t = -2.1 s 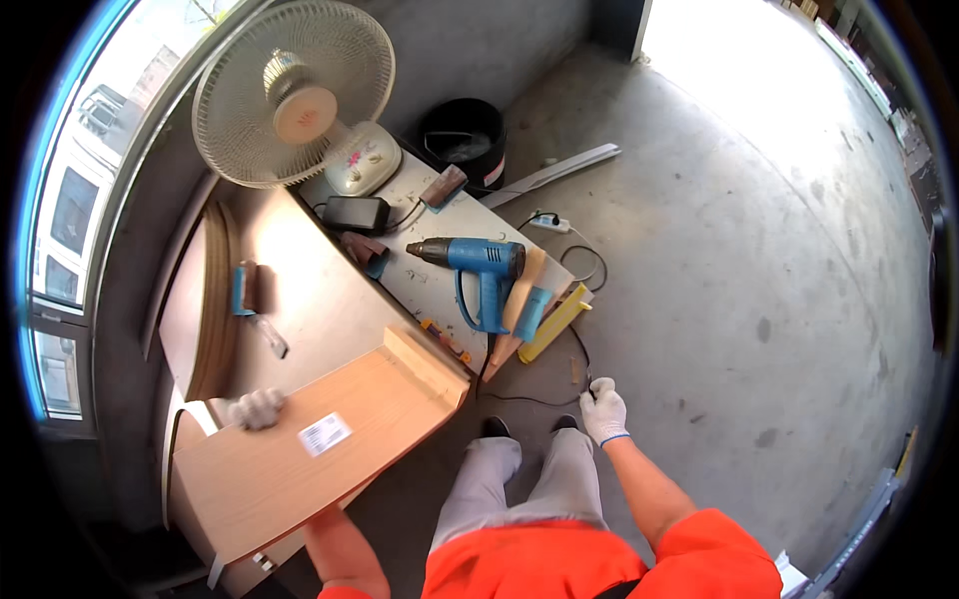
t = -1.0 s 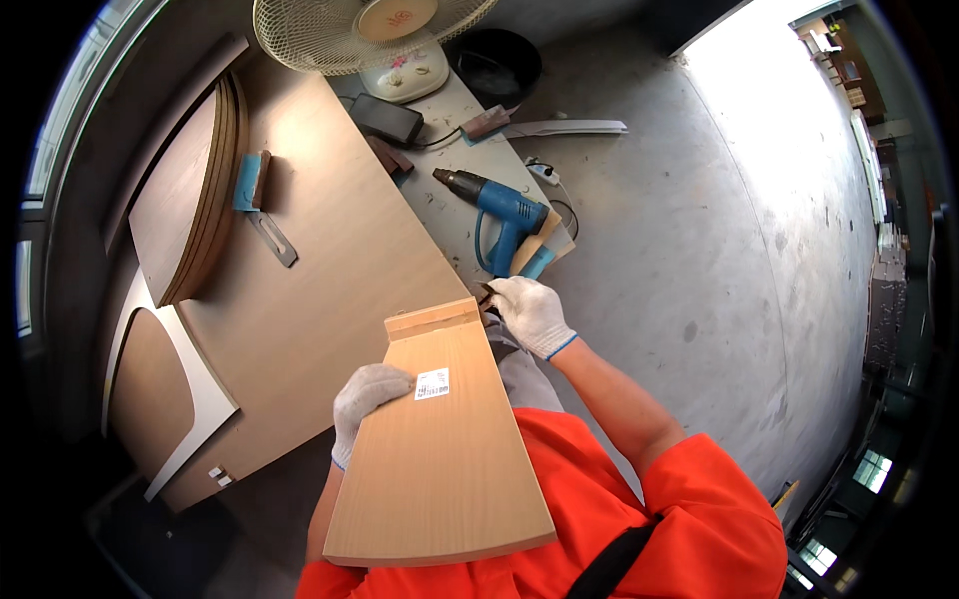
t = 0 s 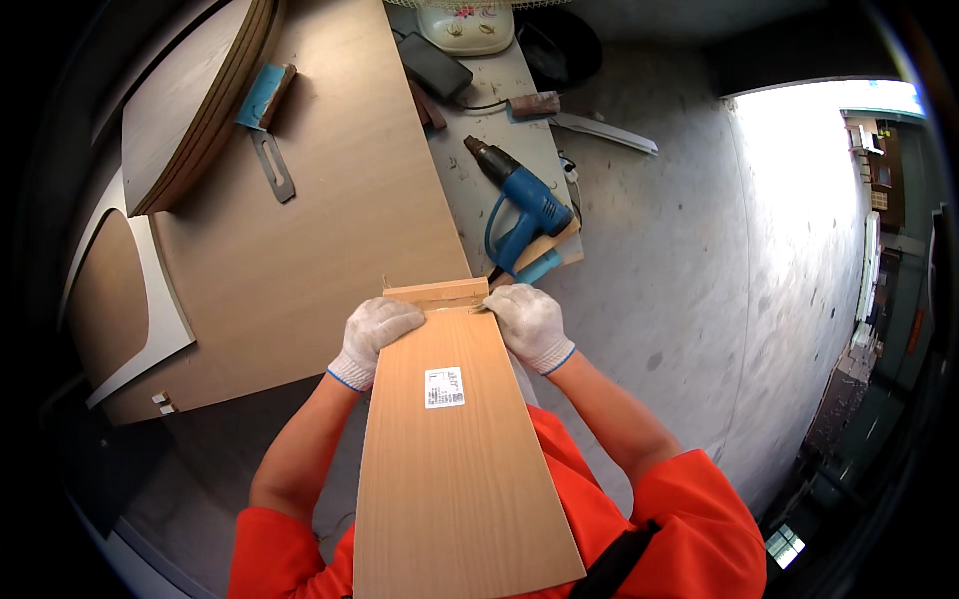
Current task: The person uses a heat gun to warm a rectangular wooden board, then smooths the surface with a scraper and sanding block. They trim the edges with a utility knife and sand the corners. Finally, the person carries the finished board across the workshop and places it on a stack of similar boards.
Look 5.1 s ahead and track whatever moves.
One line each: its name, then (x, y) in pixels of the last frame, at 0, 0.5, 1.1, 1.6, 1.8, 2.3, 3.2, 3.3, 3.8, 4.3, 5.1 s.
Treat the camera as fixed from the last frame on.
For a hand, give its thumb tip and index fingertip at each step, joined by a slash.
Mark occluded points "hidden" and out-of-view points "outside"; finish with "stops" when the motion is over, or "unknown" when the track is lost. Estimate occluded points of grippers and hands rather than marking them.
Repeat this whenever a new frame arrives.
light wooden board with curved lip: (454, 424) (458, 423) (459, 421) (460, 391) (458, 375) (453, 374) (455, 370) (455, 372) (459, 370) (455, 373) (443, 371)
thin dark utility knife blade: (481, 307) (487, 306) (489, 303) (503, 261) (498, 237) (485, 259) (538, 437) (557, 526) (473, 239) (570, 537) (549, 517)
left hand: (419, 338)/(419, 321) (420, 337)/(420, 322) (420, 337)/(421, 320) (412, 310)/(412, 288) (408, 288)/(410, 266) (407, 284)/(409, 263) stops
right hand: (496, 306)/(491, 294) (498, 308)/(495, 294) (496, 305)/(492, 290) (513, 269)/(509, 260) (507, 242)/(502, 234) (502, 265)/(492, 256) (552, 435)/(535, 427) (577, 494)/(555, 493) (488, 244)/(481, 236) (588, 493)/(568, 491) (569, 503)/(549, 504)

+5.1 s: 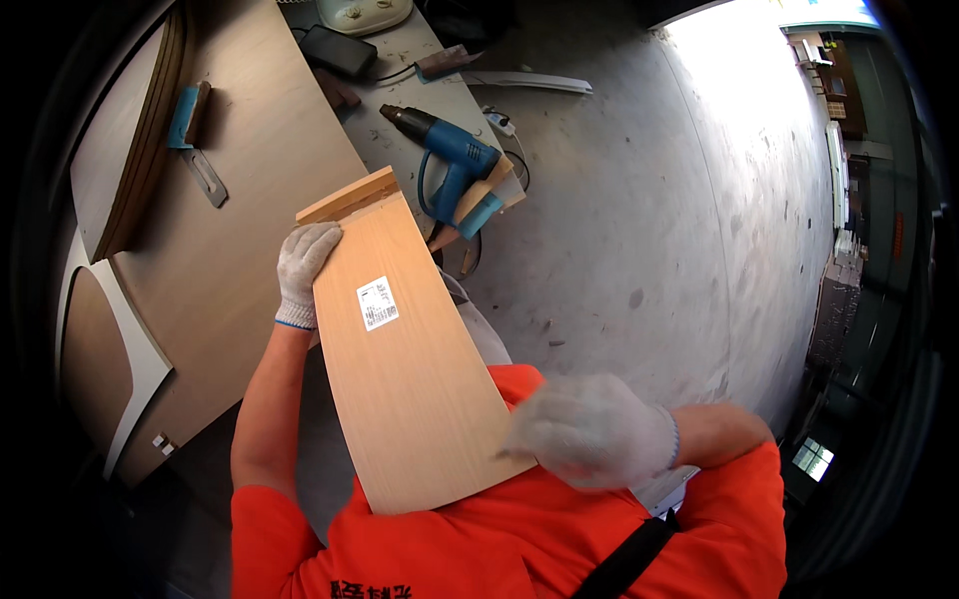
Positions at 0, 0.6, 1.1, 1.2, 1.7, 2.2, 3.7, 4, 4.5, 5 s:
light wooden board with curved lip: (396, 332) (402, 333) (317, 202) (327, 208) (334, 212) stops
thin dark utility knife blade: (506, 452) (383, 153) stops
blue-backed brown sandpaper pad: (189, 115) (189, 115) (189, 115) (189, 115) (188, 114) (341, 307) (433, 331) (441, 326) (479, 291) (457, 322)
left hand: (337, 253)/(337, 231) (359, 315)/(350, 295) (307, 230)/(321, 223) (302, 225)/(312, 222) (213, 149)/(199, 132) (321, 331)/(318, 314) (427, 343)/(433, 348) (434, 335)/(431, 349) (373, 372)/(367, 366) (425, 368)/(414, 354)
right hand: (542, 439)/(516, 443) (433, 199)/(427, 161) (422, 246)/(434, 262) (425, 246)/(435, 269) (416, 259)/(430, 263) (452, 239)/(459, 228) (436, 325)/(434, 313) (442, 326)/(435, 312) (471, 278)/(470, 267) (457, 316)/(446, 302)

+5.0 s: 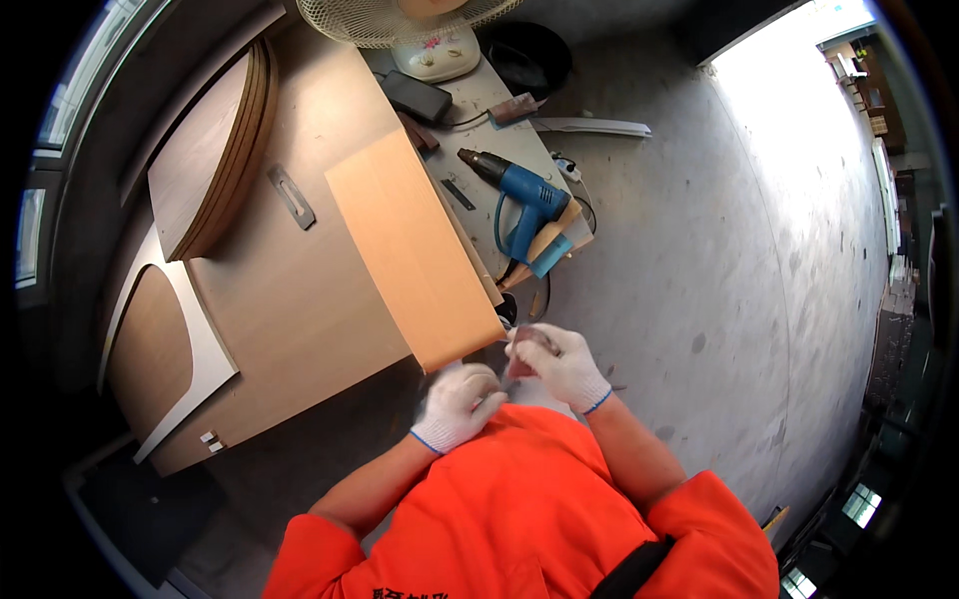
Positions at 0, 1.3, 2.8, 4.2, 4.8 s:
light wooden board with curved lip: (415, 250) (422, 212) (423, 217) (419, 220) (423, 275)
blue-backed brown sandpaper pad: (529, 347) (437, 141) (486, 216) (515, 276) (555, 318)
left hand: (493, 393)/(485, 380) (435, 211)/(402, 171) (427, 207)/(395, 167) (415, 229)/(361, 209) (409, 358)/(432, 330)
right hand: (528, 343)/(519, 331) (434, 133)/(443, 153) (478, 217)/(482, 230) (502, 275)/(507, 279) (536, 299)/(515, 284)

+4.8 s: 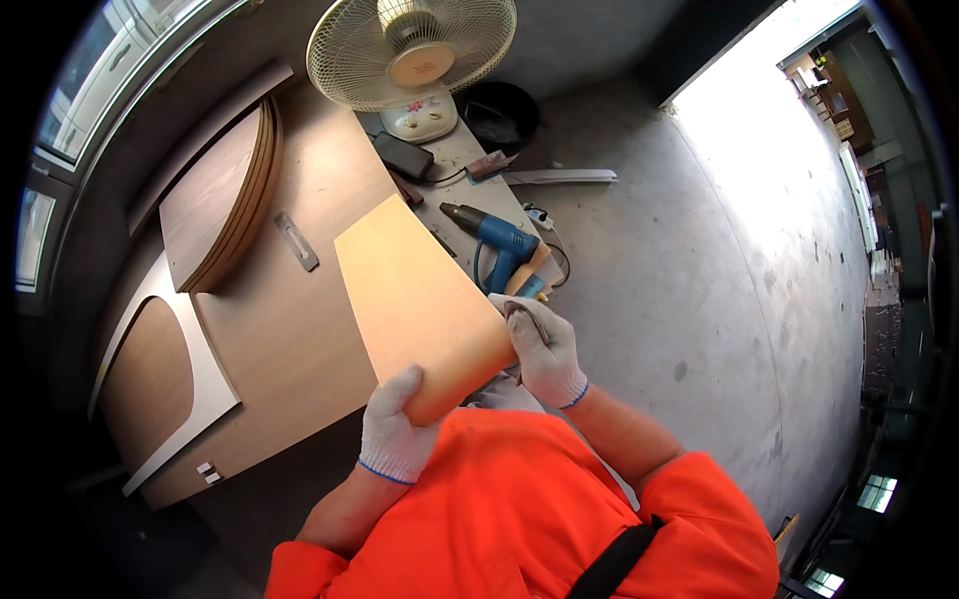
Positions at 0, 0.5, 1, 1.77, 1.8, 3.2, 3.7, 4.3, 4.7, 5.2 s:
light wooden board with curved lip: (420, 299) (415, 305) (412, 309) (362, 295) (360, 296) (350, 318) (388, 321) (383, 324) (367, 315) (345, 330)
blue-backed brown sandpaper pad: (523, 320) (517, 335) (525, 365) (486, 321) (486, 320) (462, 347) (488, 356) (489, 320) (478, 424) (485, 307)
left hand: (409, 368)/(426, 349) (408, 372)/(427, 358) (384, 369)/(408, 359) (367, 317)/(401, 283) (368, 317)/(402, 283) (368, 351)/(402, 323) (393, 364)/(413, 322) (374, 350)/(402, 310) (326, 340)/(364, 314) (306, 366)/(330, 339)
right hand: (510, 316)/(493, 307) (501, 316)/(494, 342) (514, 355)/(498, 357) (463, 301)/(452, 292) (462, 301)/(453, 294) (428, 342)/(447, 326) (451, 350)/(474, 342) (451, 329)/(483, 326) (444, 449)/(456, 429) (468, 288)/(454, 284)

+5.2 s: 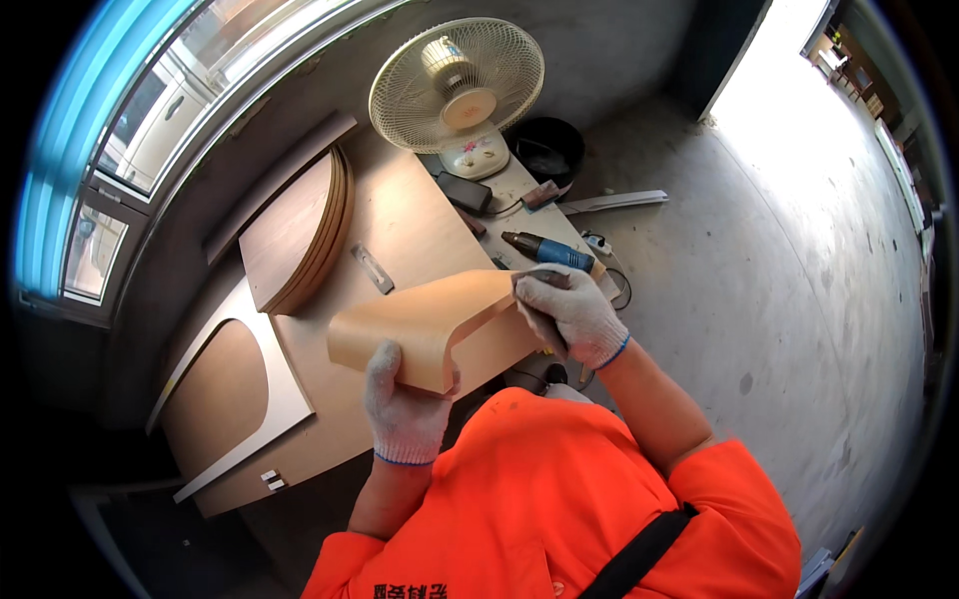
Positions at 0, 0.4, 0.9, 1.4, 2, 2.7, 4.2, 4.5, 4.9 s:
light wooden board with curved lip: (420, 319) (394, 323) (412, 313) (423, 310) (437, 322) (441, 330) (410, 342) (432, 374) (441, 371)
blue-backed brown sandpaper pad: (538, 302) (533, 309) (472, 285) (465, 281) (480, 288) (477, 285) (473, 276) (418, 329) (408, 337)
left hand: (386, 346)/(407, 328) (349, 359)/(363, 330) (379, 357)/(377, 300) (440, 341)/(394, 298) (452, 355)/(405, 313) (462, 366)/(412, 322) (422, 360)/(335, 307) (441, 404)/(411, 368) (452, 410)/(413, 358)
right hand: (522, 286)/(511, 286) (521, 290)/(515, 288) (456, 277)/(452, 276) (438, 257)/(455, 282) (449, 273)/(477, 289) (456, 276)/(474, 279) (441, 280)/(464, 286) (401, 356)/(431, 336) (373, 361)/(409, 349)

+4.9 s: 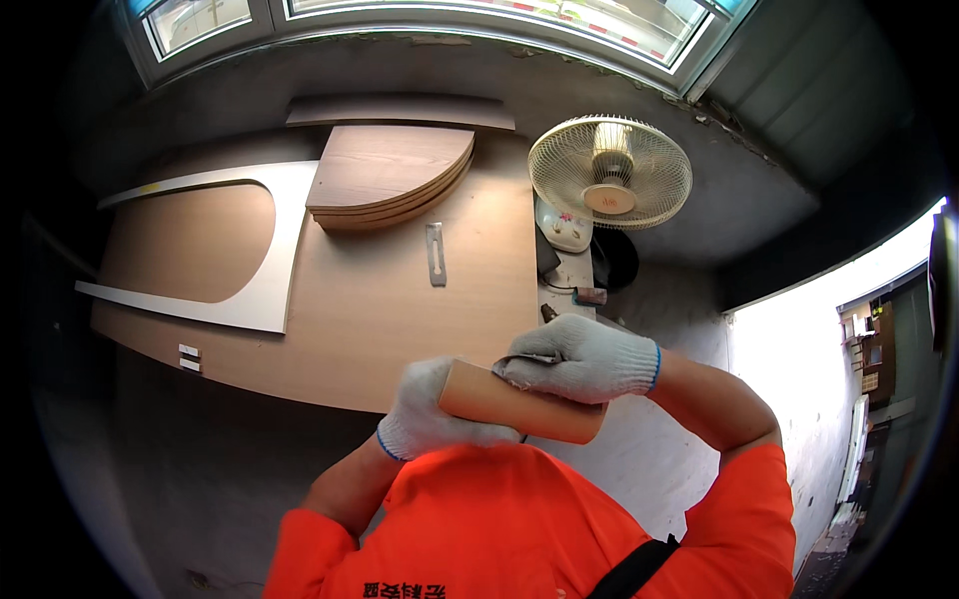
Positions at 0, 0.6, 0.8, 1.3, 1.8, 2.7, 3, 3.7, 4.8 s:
light wooden board with curved lip: (518, 404) (531, 407) (528, 416) (509, 406) (526, 394) (510, 367) (521, 368) (526, 360) (521, 359)
blue-backed brown sandpaper pad: (524, 364) (476, 345) (622, 407) (551, 380) (655, 412) (547, 367) (550, 362) (552, 318) (549, 313)
left hand: (507, 441)/(497, 378) (521, 434)/(514, 379) (512, 445)/(502, 400) (505, 437)/(490, 394) (516, 426)/(509, 389) (489, 316)/(477, 318) (520, 313)/(512, 283) (529, 311)/(522, 287) (528, 314)/(521, 288)
right hand: (489, 366)/(502, 370) (475, 350)/(474, 361) (603, 393)/(600, 403) (539, 379)/(556, 381) (637, 402)/(634, 409) (545, 354)/(539, 366) (549, 350)/(543, 357) (548, 309)/(545, 328) (549, 291)/(539, 317)

